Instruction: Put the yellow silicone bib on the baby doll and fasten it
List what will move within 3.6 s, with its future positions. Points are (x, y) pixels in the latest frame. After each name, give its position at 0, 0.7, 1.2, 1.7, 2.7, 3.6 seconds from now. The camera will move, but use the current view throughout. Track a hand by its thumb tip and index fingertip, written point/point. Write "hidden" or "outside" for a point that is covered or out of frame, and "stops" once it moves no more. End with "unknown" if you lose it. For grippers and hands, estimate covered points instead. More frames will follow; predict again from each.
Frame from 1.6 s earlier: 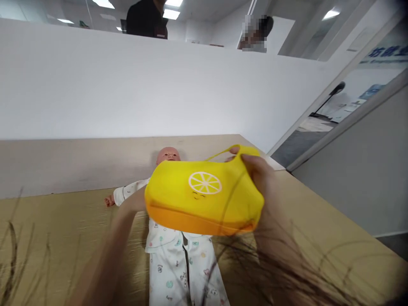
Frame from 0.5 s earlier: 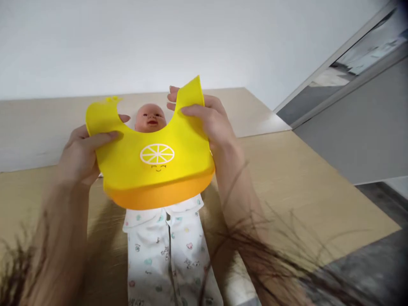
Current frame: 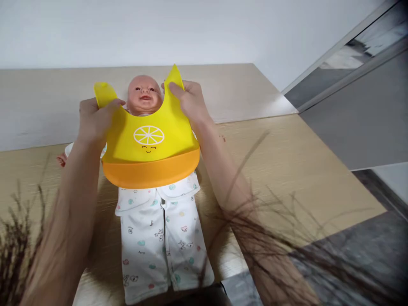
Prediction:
left hand: (122, 105)/(123, 105) (124, 110)/(128, 111) (117, 108)/(121, 107) (119, 111)/(124, 111) (125, 110)/(132, 102) (127, 112)/(133, 103)
right hand: (168, 83)/(165, 91) (167, 96)/(166, 101) (167, 97)/(167, 99) unknown

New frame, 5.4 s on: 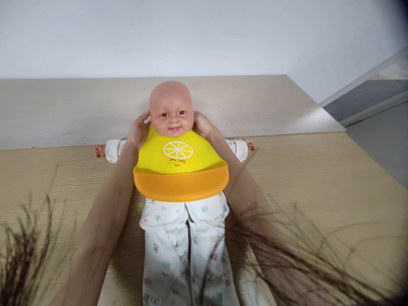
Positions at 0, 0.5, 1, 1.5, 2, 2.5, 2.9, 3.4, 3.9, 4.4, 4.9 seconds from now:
left hand: (149, 113)/(155, 108) (154, 111)/(155, 111) (150, 113)/(147, 118) (151, 113)/(146, 113) (147, 113)/(146, 115) (150, 113)/(144, 115) (152, 112)/(144, 116) (151, 121)/(142, 119) (153, 115)/(148, 115) (156, 114)/(154, 118) (158, 115)/(156, 120)

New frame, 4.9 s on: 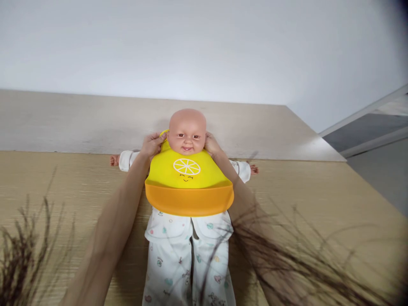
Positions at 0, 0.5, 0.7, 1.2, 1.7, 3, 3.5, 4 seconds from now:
left hand: (171, 132)/(168, 136) (170, 134)/(169, 138) (168, 135)/(170, 136) (166, 136)/(168, 136) (165, 135)/(167, 135) (168, 135)/(167, 143) (169, 138)/(166, 145) (169, 147)/(159, 149)

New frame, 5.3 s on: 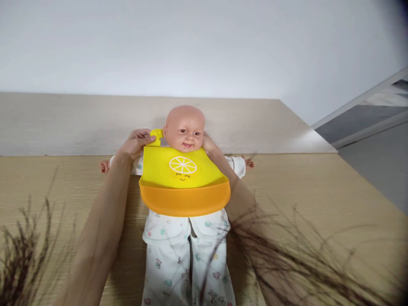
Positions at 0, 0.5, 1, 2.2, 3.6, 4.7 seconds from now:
left hand: (158, 139)/(154, 139) (157, 138)/(154, 136) (155, 135)/(154, 135) (156, 133)/(153, 135) (164, 134)/(166, 133) (166, 140)/(167, 138)

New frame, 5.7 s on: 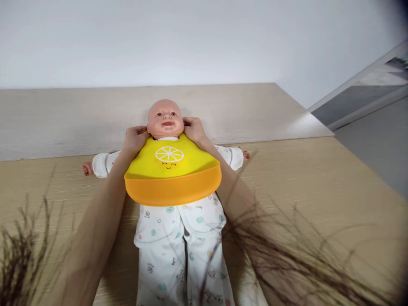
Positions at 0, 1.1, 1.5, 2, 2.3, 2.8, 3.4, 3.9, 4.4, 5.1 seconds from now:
left hand: (152, 135)/(154, 133) (148, 131)/(150, 129) (147, 131)/(150, 129) (147, 131)/(150, 129) (147, 131)/(150, 129) (146, 131)/(151, 129) (147, 131)/(151, 130) (146, 135)/(149, 132) (133, 161)/(135, 152) (136, 181)/(137, 171)
right hand: (182, 128)/(173, 123) (182, 128)/(177, 125) (183, 128)/(177, 126) (183, 129)/(177, 126) (182, 128)/(176, 127) (182, 128)/(177, 128) (182, 129)/(177, 128) (183, 129)/(178, 127) (205, 151)/(202, 143) (203, 172)/(200, 156)

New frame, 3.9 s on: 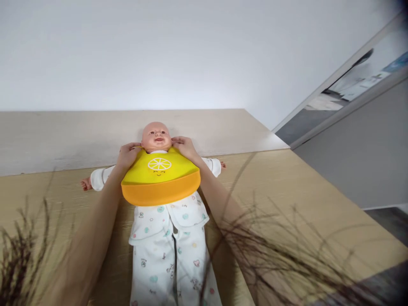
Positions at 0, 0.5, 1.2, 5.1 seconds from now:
left hand: (142, 150)/(144, 147) (132, 171)/(133, 164) (134, 187)/(134, 180) unknown
right hand: (173, 145)/(169, 143) (190, 162)/(188, 156) (188, 177)/(186, 166) (201, 197)/(197, 189)

